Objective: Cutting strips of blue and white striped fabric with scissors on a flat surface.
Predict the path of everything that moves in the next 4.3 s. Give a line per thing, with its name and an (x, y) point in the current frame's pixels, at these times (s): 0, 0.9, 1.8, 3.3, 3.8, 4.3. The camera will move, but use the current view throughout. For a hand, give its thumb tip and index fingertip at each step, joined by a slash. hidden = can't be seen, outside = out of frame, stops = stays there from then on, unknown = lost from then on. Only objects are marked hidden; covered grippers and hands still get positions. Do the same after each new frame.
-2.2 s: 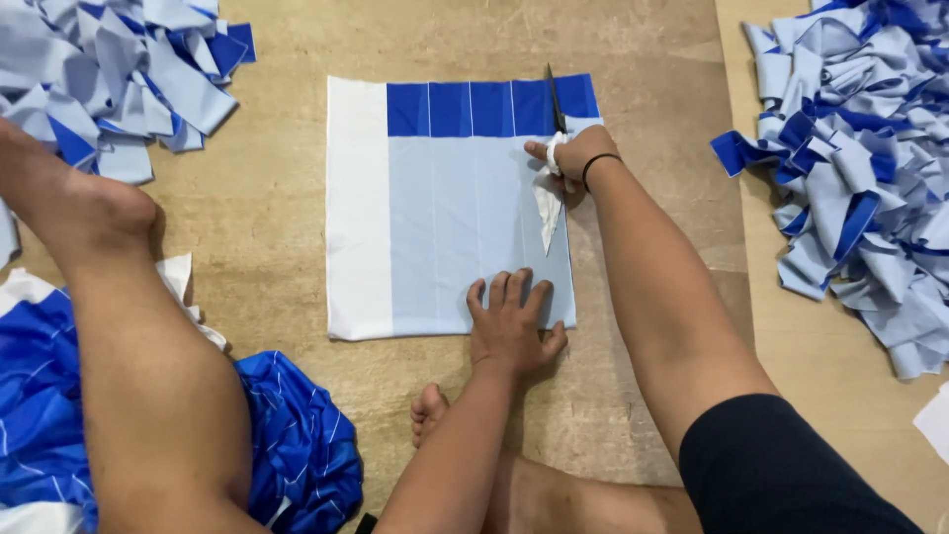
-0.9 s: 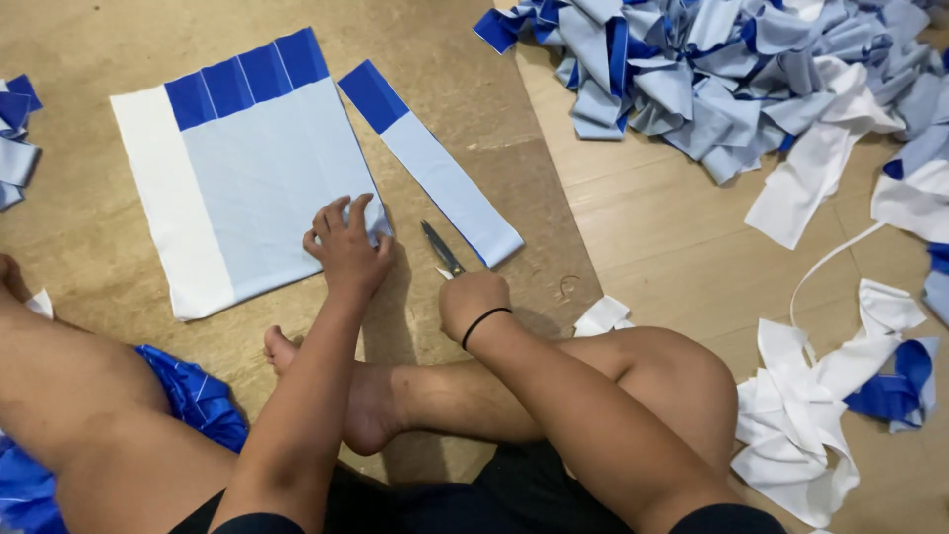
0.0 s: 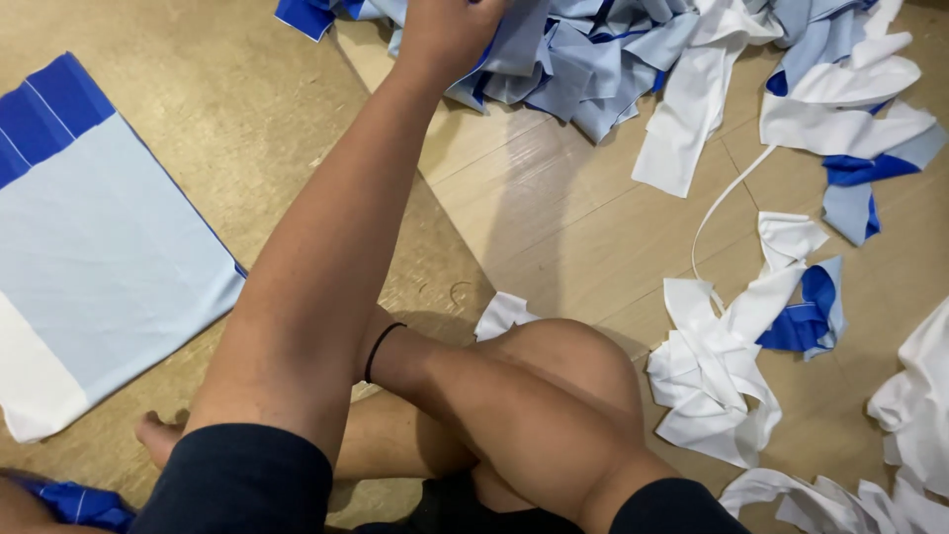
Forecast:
scissors with white handles: hidden (339, 297) (330, 317) (360, 301) (344, 313) (233, 447)
blue and white fabric panel: (82, 252) outside outside (29, 253) (27, 251) (16, 265)
two-tone blue fabric strip: (497, 37) (431, 76) stops
left hand: outside (162, 350)/(144, 342) (175, 357)/(114, 325) (220, 360)/(169, 328) (220, 357)/(165, 322) (216, 358)/(176, 325)
right hand: (306, 355)/(308, 323) (328, 306)/(338, 292) (240, 394)/(217, 324) (355, 317)/(397, 309) (370, 319)/(368, 319) (251, 444)/(294, 453)

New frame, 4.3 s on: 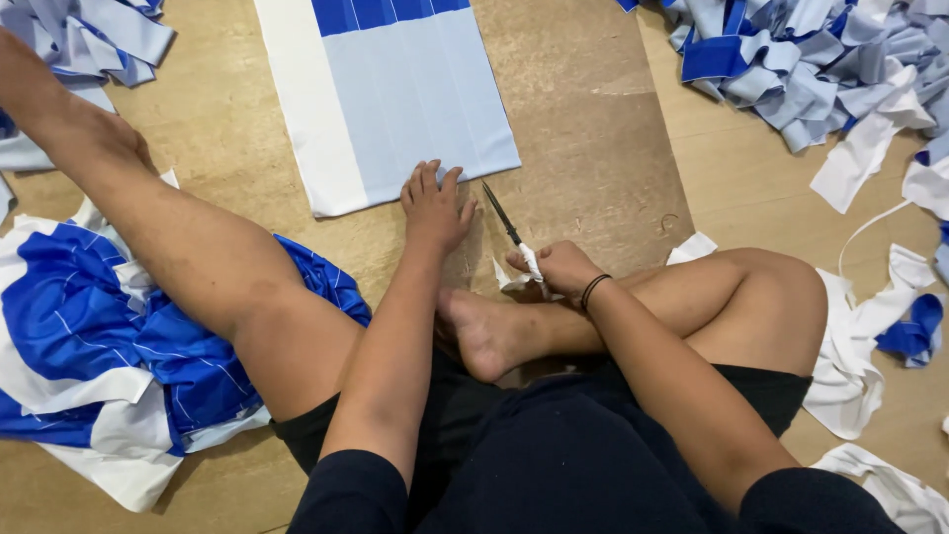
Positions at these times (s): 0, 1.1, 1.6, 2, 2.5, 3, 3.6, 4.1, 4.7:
scissors with white handles: (519, 245) (500, 213) (494, 190) (488, 168) (481, 145) (470, 123) (460, 93) (449, 80) (444, 39)
blue and white fabric panel: (389, 86) (391, 93) (393, 93) (390, 92) (390, 88) (383, 89) (379, 87) (373, 101) (369, 85)
left hand: (472, 205)/(457, 170) (477, 214)/(477, 178) (476, 210)/(476, 175) (478, 207)/(476, 175) (480, 222)/(470, 177) (487, 223)/(469, 174) (488, 228)/(470, 181) (486, 242)/(470, 191) (486, 233)/(472, 183)
right hand: (508, 259)/(527, 282) (478, 232)/(505, 252) (473, 212)/(506, 236) (470, 194)/(506, 217) (460, 164)/(488, 185) (450, 141)/(482, 159) (440, 113)/(475, 138) (432, 94)/(463, 114) (425, 62)/(461, 83)

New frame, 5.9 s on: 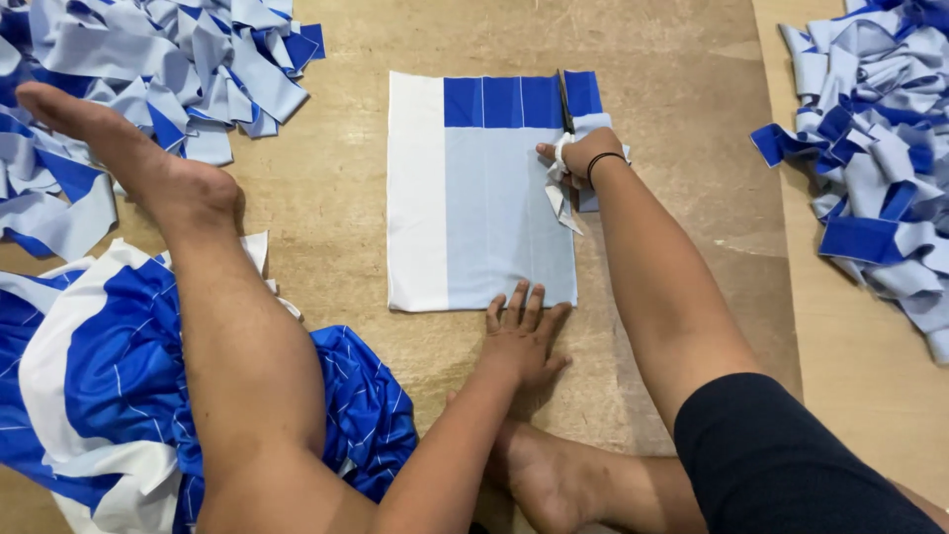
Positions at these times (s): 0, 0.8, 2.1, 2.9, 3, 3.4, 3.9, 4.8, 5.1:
scissors with white handles: (568, 128) (682, 359) (918, 382) (918, 382) (918, 382) (772, 404) (757, 381) (759, 396) (759, 396)
blue and white fabric panel: (480, 193) (497, 197) (744, 231) (744, 231) (744, 231) (570, 235) (537, 234) (534, 230) (671, 338)
two-tone blue fabric strip: (593, 128) (593, 128) (917, 308) outside stops
left hand: (568, 358)/(565, 302) (565, 366)/(563, 305) outside (926, 303)/(946, 273) (843, 297)/(847, 277) (527, 340)/(512, 318) (483, 328)/(453, 312) (538, 310)/(541, 305) (545, 330)/(551, 311)
right hand: (535, 155)/(566, 171) (680, 384)/(684, 376) outside (938, 338)/(934, 340) (919, 338)/(918, 335) (684, 429)/(682, 393) (657, 362)/(671, 360) (622, 308)/(628, 294) (747, 344)/(743, 326)

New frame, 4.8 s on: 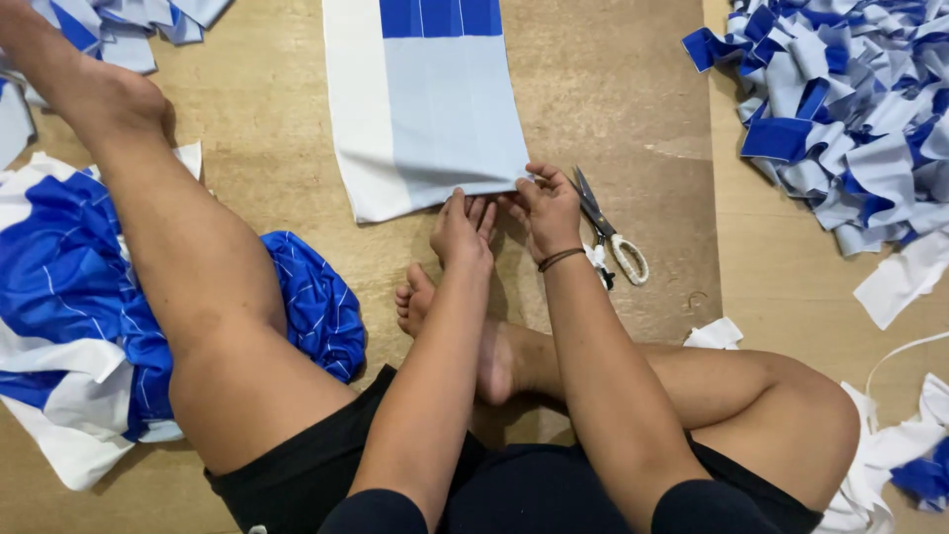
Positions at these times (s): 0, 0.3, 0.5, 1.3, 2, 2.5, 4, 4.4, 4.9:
blue and white fabric panel: (424, 96) (488, 140) (576, 166) outside (479, 67) (472, 69) (465, 67) (470, 67) (439, 70)
left hand: (455, 196)/(461, 196) (440, 189)/(451, 179) (449, 154)/(449, 139) unknown
right hand: (520, 185)/(526, 174) (581, 178)/(578, 164) (704, 156)/(710, 131) outside (557, 165)/(569, 161) (566, 162)/(579, 162) (550, 177)/(554, 164) (556, 177)/(555, 170) (592, 275)/(606, 251)

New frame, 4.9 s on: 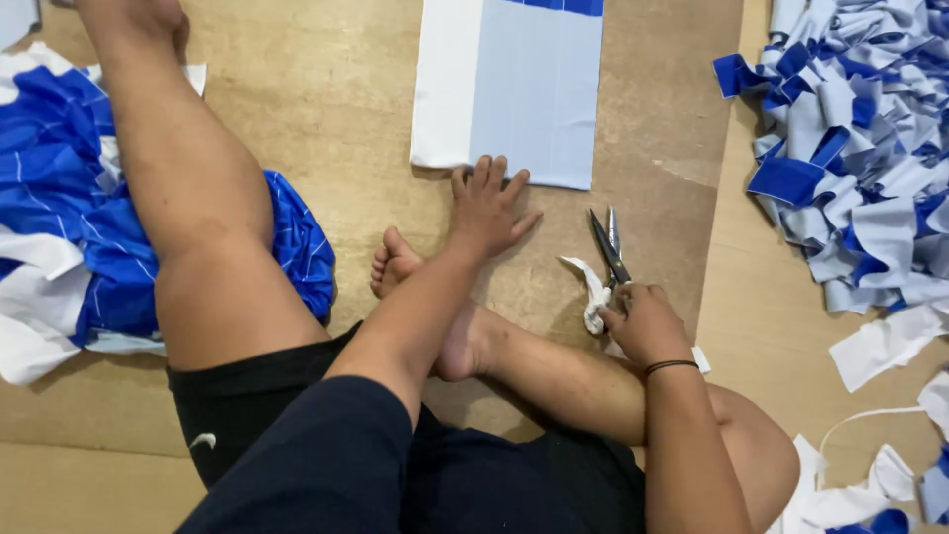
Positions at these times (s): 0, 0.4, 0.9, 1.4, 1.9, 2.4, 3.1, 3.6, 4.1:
scissors with white handles: (617, 271) (627, 281) (626, 281) (623, 265) (595, 283) (555, 254) (551, 224) (553, 195) (557, 166)
left hand: (536, 222)/(523, 178) (538, 222)/(527, 183) (539, 224)/(526, 186) (538, 234)/(543, 191) (542, 235)/(541, 191) (535, 231)/(536, 192) stops
right hand: (604, 312)/(623, 292) (610, 309)/(642, 303) (609, 313)/(634, 309) (608, 294)/(615, 301) (577, 298)/(580, 314) (541, 261)/(550, 294) (530, 241)/(549, 274) (531, 218)/(547, 251) (537, 182)/(546, 216)

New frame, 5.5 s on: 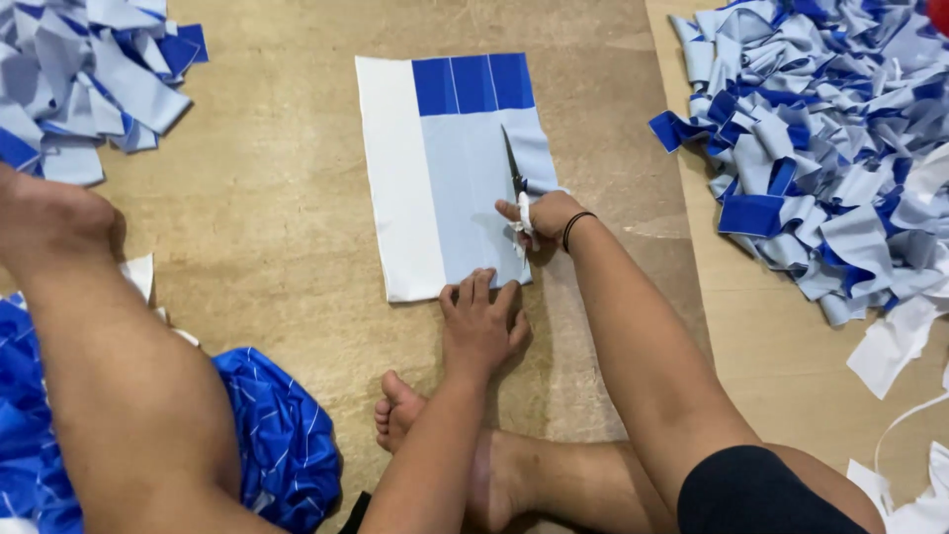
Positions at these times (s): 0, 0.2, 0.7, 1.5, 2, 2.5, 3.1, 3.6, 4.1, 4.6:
scissors with white handles: (519, 185) (519, 177) (512, 144) (501, 112) (502, 91) (627, 336) (639, 308) (654, 303) (654, 307) (653, 311)
blue and white fabric panel: (452, 178) (451, 178) (444, 170) (444, 178) (443, 171) (453, 178) (471, 158) (478, 169) stops
two-tone blue fabric strip: (531, 148) (531, 148) (531, 148) (531, 148) (531, 148) (531, 148) (531, 148) (764, 147) (824, 176) (870, 199)
left hand: (522, 314)/(512, 283) (521, 315)/(511, 283) (519, 315)/(510, 281) (519, 315)/(510, 281) (521, 314)/(513, 279) (535, 322)/(526, 284) (567, 256)/(571, 233) (711, 175)/(704, 167) unknown
right hand: (494, 203)/(521, 230) (495, 190)/(520, 221) (484, 157)/(515, 188) (472, 122)/(496, 150) (473, 101)/(493, 128) (620, 384)/(641, 377) (638, 347)/(640, 347) (637, 355)/(641, 340) (635, 361)/(619, 344) (641, 367)/(644, 353)

